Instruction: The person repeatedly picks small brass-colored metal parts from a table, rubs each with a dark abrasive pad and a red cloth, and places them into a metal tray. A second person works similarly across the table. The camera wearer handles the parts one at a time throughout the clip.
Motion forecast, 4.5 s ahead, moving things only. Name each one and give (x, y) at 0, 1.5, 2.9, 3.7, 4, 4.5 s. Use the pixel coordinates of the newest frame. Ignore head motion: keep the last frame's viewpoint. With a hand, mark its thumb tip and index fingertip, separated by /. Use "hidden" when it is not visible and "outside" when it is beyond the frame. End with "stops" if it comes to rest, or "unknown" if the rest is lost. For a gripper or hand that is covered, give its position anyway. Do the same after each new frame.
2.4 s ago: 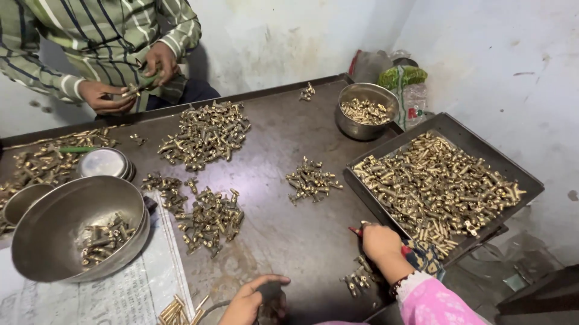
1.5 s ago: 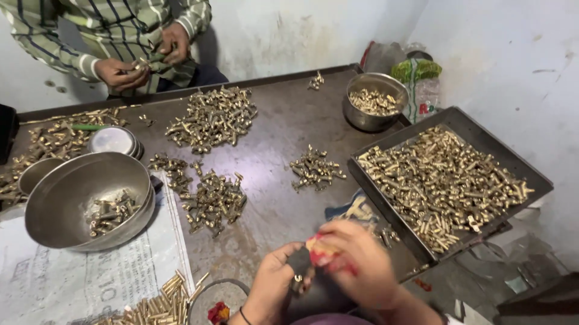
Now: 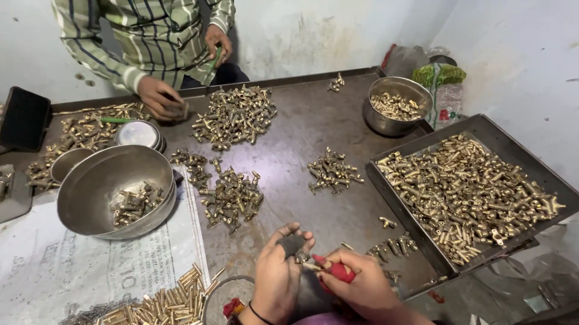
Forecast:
red cloth-wrapped hand tool: (337, 270) (423, 210) (391, 307) (348, 265) (324, 275) (344, 316)
dark abrasive pad: (290, 244) (312, 252) (304, 238) (310, 247) (311, 206) (318, 257)
small brass part: hidden hidden (306, 224) (333, 244) (308, 238) hidden
left hand: (290, 237)/(296, 226) (310, 253)/(319, 245) (302, 243)/(305, 224) (316, 231)/(332, 222) (315, 202)/(334, 200) (329, 220)/(356, 220)
right hand: (322, 277)/(324, 270) (427, 183)/(417, 182) (396, 297)/(383, 289) (339, 273)/(347, 263) (308, 277)/(311, 277) (305, 270)/(311, 248)

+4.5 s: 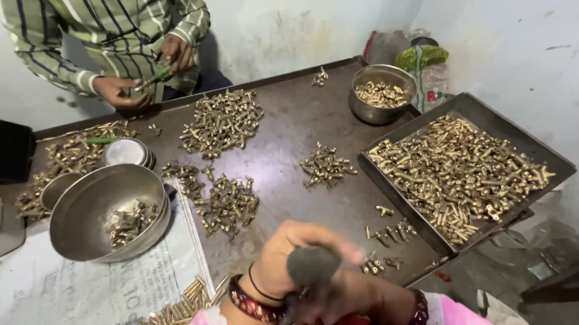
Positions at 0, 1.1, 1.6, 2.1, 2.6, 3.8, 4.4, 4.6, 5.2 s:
red cloth-wrapped hand tool: (348, 319) (312, 278) (380, 287) (396, 297) (364, 279) (353, 272) (335, 257) (348, 197) (400, 207)
dark abrasive pad: (312, 265) (288, 253) (236, 248) (295, 236) (329, 268) (301, 250) (304, 243) (301, 240) (306, 254)
small brass part: hidden hidden hidden hidden (340, 290) (315, 268) (317, 248) (331, 199) hidden
left hand: (319, 227)/(346, 223) (294, 256)/(302, 241) (240, 256)/(249, 240) (293, 236)/(298, 228) (336, 274)/(339, 272) (304, 246)/(313, 235) (307, 236)/(327, 236) (302, 236)/(312, 232) (301, 256)/(312, 246)
right hand: (304, 277)/(309, 254) (310, 284)/(304, 280) (367, 289)/(364, 292) (390, 296)/(385, 281) (355, 282)/(355, 263) (339, 281)/(336, 266) (329, 263)/(326, 243) (338, 201)/(339, 190) (397, 186)/(392, 184)

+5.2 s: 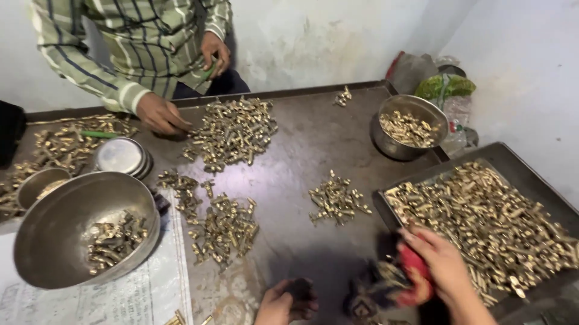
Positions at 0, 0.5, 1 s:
red cloth-wrapped hand tool: (413, 262) outside outside
dark abrasive pad: (299, 291) (374, 293) (371, 286)
left hand: (294, 293)/(307, 282) (370, 298)/(380, 287) (368, 289)/(370, 282)
right hand: (415, 237)/(408, 233) outside outside

